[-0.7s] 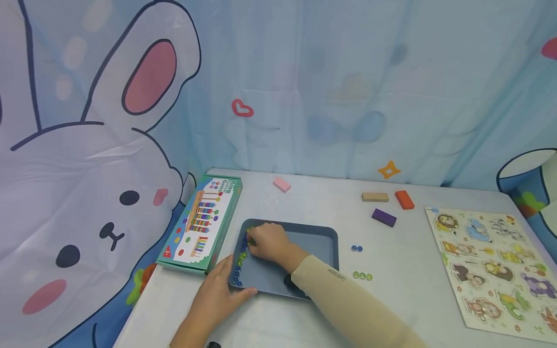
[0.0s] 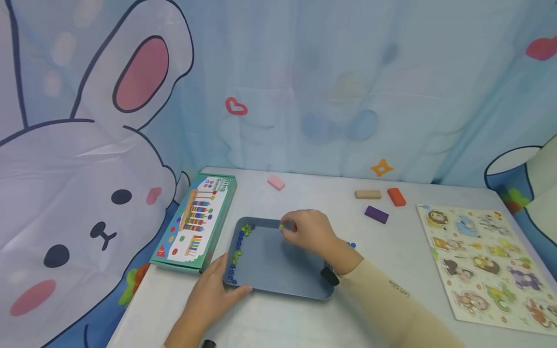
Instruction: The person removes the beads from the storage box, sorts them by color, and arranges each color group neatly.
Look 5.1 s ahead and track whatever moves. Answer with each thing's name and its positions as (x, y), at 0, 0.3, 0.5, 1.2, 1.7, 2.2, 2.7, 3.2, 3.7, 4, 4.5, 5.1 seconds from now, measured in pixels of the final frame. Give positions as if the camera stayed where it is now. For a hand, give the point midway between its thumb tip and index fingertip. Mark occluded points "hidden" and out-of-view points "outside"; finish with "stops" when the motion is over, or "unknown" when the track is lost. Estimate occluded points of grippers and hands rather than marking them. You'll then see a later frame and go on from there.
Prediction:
green bead: (281, 227) (304, 223) (323, 224) (369, 266) (369, 272) stops
right hand: (290, 227) (313, 225) (333, 226) (378, 267) (378, 275) (378, 274) (363, 247) (306, 231) (266, 229) (259, 232) (255, 234) (254, 234)

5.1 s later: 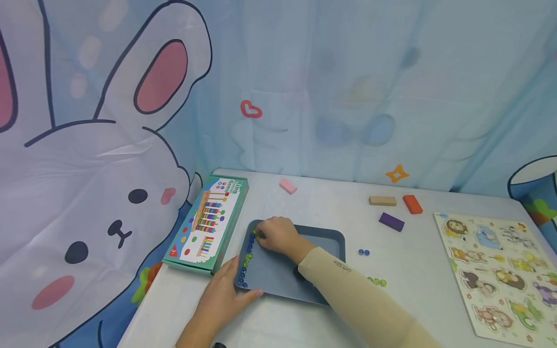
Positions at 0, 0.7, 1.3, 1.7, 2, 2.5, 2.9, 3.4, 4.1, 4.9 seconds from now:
green bead: hidden (256, 236) (301, 220) (354, 228) (382, 251) (390, 280) stops
right hand: (265, 237) (266, 242) (313, 222) (364, 231) (392, 255) (400, 284) (400, 284) (389, 256) (304, 217) (273, 228)

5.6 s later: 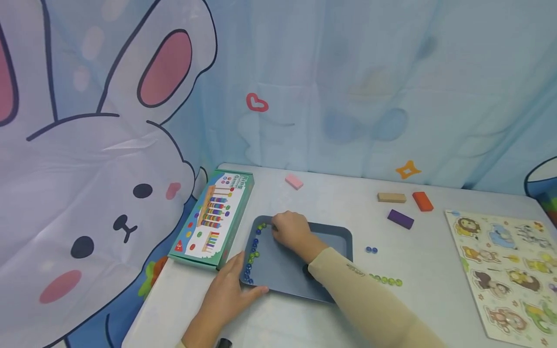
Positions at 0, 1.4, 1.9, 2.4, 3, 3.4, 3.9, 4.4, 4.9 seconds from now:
green bead: (272, 227) (339, 220) (382, 243) (404, 272) (406, 283) stops
right hand: (284, 230) (347, 223) (389, 247) (410, 275) (411, 285) (412, 279) (390, 252) (334, 233) (276, 236)

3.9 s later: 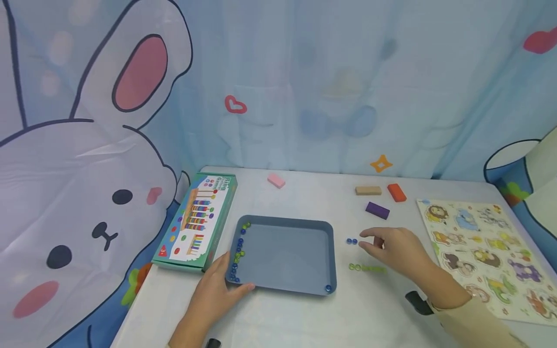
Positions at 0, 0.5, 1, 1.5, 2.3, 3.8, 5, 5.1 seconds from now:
green bead: hidden hidden hidden (241, 254) (242, 252) (376, 243) (390, 271) (390, 271)
right hand: (369, 242) (316, 227) (260, 234) (250, 249) (252, 254) (383, 246) (397, 273) (396, 269)

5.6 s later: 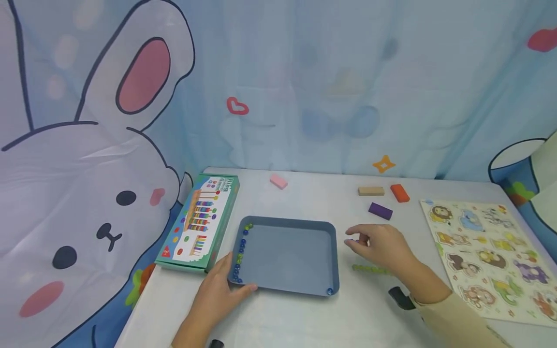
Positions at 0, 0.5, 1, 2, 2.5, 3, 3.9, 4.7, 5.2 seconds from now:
blue bead: hidden (244, 241) (244, 241) (244, 241) (265, 219) (317, 207) (363, 233) (363, 242) (363, 242)
right hand: (355, 239) (288, 222) (260, 229) (253, 240) (274, 220) (326, 209) (370, 236) (370, 246) (374, 226)

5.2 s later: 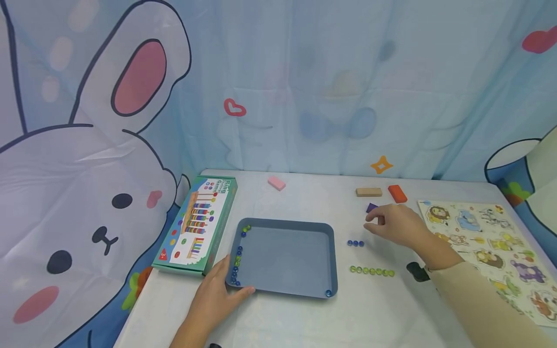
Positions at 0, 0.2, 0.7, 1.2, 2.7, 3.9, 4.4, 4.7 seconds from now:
blue bead: (244, 234) (244, 234) (244, 234) (244, 234) (251, 235) (355, 224) (369, 240) (368, 244)
right hand: (372, 227) (362, 220) (299, 213) (259, 227) (260, 235) (364, 226) (377, 244) (376, 246)

